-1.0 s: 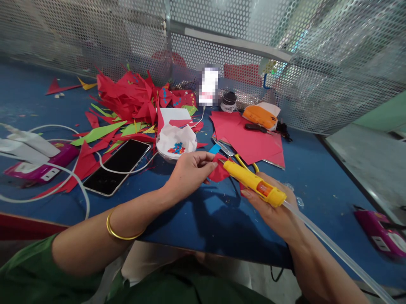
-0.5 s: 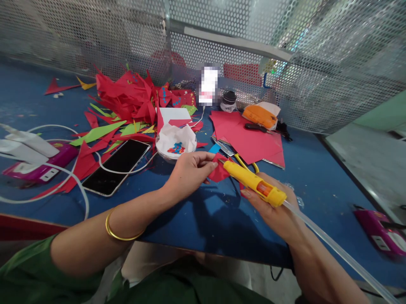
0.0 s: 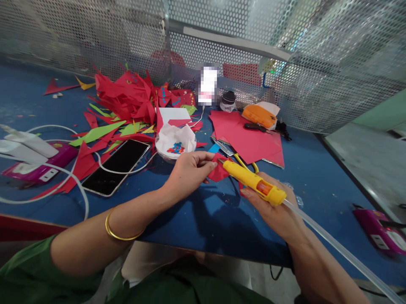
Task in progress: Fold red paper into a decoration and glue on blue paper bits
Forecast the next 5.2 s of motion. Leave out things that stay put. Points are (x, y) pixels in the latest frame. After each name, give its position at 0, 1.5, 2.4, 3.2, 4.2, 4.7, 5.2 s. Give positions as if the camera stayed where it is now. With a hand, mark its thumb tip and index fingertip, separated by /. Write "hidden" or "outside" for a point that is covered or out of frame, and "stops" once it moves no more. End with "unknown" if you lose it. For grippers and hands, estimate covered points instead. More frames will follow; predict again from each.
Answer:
yellow hot glue gun with glue stick: (255, 183) (259, 172) (234, 171) (236, 175) (234, 170) (272, 165) (274, 167)
red paper cutout with blue dots: (219, 171) (252, 200) (252, 200) (252, 200) (252, 200) (252, 200) (229, 188)
left hand: (218, 164)/(223, 162) (216, 169)/(210, 167) (247, 195)/(242, 183) (250, 199)/(248, 188) (246, 194)/(243, 183) (224, 164)/(223, 170) (208, 178)/(200, 174)
right hand: (241, 188)/(245, 188) (251, 175)/(241, 180) (255, 185)/(264, 162) (260, 184)/(267, 181) (252, 189)/(263, 157) (269, 168)/(257, 165) (263, 170)/(252, 169)

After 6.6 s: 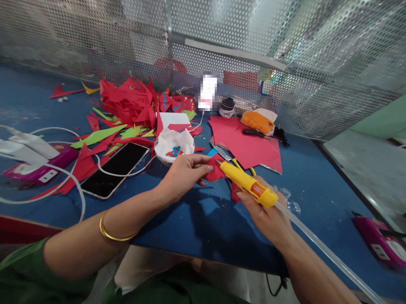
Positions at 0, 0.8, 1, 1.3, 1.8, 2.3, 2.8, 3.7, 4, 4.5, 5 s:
yellow hot glue gun with glue stick: (249, 184) (249, 183) (250, 183) (250, 183) (251, 183) (250, 184) (251, 183) (293, 198) (282, 194) stops
red paper cutout with blue dots: (219, 172) (219, 172) (219, 173) (219, 172) (219, 173) (218, 172) (218, 173) (235, 178) (237, 184) (214, 189) (211, 188)
left hand: (215, 168)/(219, 165) (215, 168)/(218, 165) (215, 168)/(218, 165) (215, 168)/(219, 166) (215, 168)/(219, 165) (216, 168)/(218, 165) (216, 167)/(218, 165) (217, 167)/(214, 164) (216, 171)/(216, 170) (199, 177)/(199, 176) (197, 177)/(200, 177)
right hand: (237, 190)/(241, 193) (238, 189)/(242, 192) (239, 189)/(242, 192) (239, 188)/(241, 191) (239, 189)/(242, 192) (238, 188)/(245, 196) (240, 189)/(242, 197) (292, 209)/(290, 196) (289, 204)/(313, 194) (289, 202)/(305, 197) (284, 210)/(301, 203)

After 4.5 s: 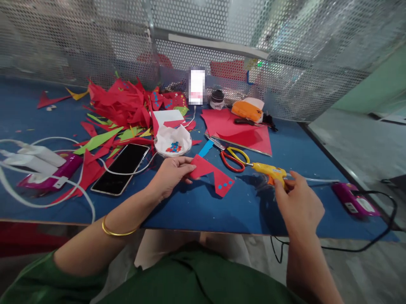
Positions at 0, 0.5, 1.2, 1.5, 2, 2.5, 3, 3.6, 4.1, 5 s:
red paper cutout with blue dots: (213, 173) (212, 174) (210, 179) (208, 180) (208, 180) (208, 180) (206, 170) (217, 170) (217, 168) (213, 169)
left hand: (198, 166)/(199, 165) (197, 166)/(199, 166) (194, 173)/(200, 172) (193, 174)/(195, 177) (192, 177)/(198, 178) (192, 177)/(196, 177) (194, 168)/(198, 167) (208, 168)/(210, 169) (211, 166)/(208, 165) (212, 167)/(210, 169)
right hand: (277, 177)/(290, 172) (273, 185)/(287, 178) (235, 162)/(233, 153) (178, 143)/(174, 144) (174, 143)/(173, 147) (173, 139)/(172, 143) (195, 144)/(197, 148) (216, 163)/(218, 167) (219, 162)/(219, 166) (214, 164)/(213, 167)

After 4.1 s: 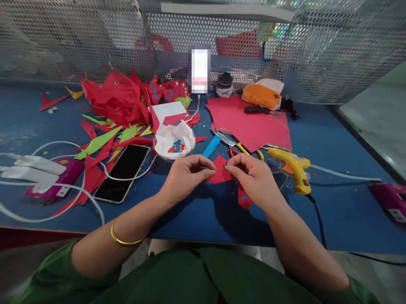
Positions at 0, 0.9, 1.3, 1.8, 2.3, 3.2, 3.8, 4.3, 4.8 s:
red paper cutout with blue dots: (225, 173) (220, 174) (220, 175) (222, 173) (220, 177) (217, 179) (216, 180) (219, 180) (219, 181)

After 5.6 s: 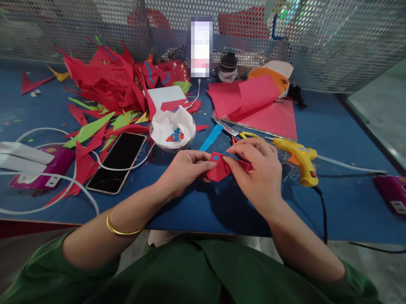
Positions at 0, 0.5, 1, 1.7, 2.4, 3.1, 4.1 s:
left hand: (221, 165)/(218, 167) (221, 167)/(222, 167) (219, 167)/(221, 168) (220, 164)/(219, 165) (221, 158)/(216, 164) stops
right hand: (227, 156)/(226, 154) (223, 159)/(221, 159) (223, 159)/(220, 161) (233, 152)/(229, 145) (225, 161)/(223, 154) (224, 163)/(222, 157) (239, 151)/(237, 145)

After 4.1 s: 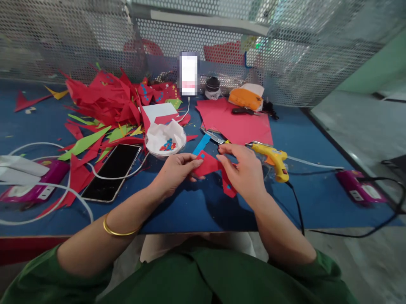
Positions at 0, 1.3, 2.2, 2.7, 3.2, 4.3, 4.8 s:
yellow hot glue gun with glue stick: (273, 158) (291, 148) (238, 168) (235, 170) stops
red paper cutout with blue dots: (213, 167) (219, 168) (204, 160) stops
right hand: (222, 155)/(221, 151) (282, 156)/(282, 157) (228, 175)/(227, 167) (226, 175)/(227, 165) stops

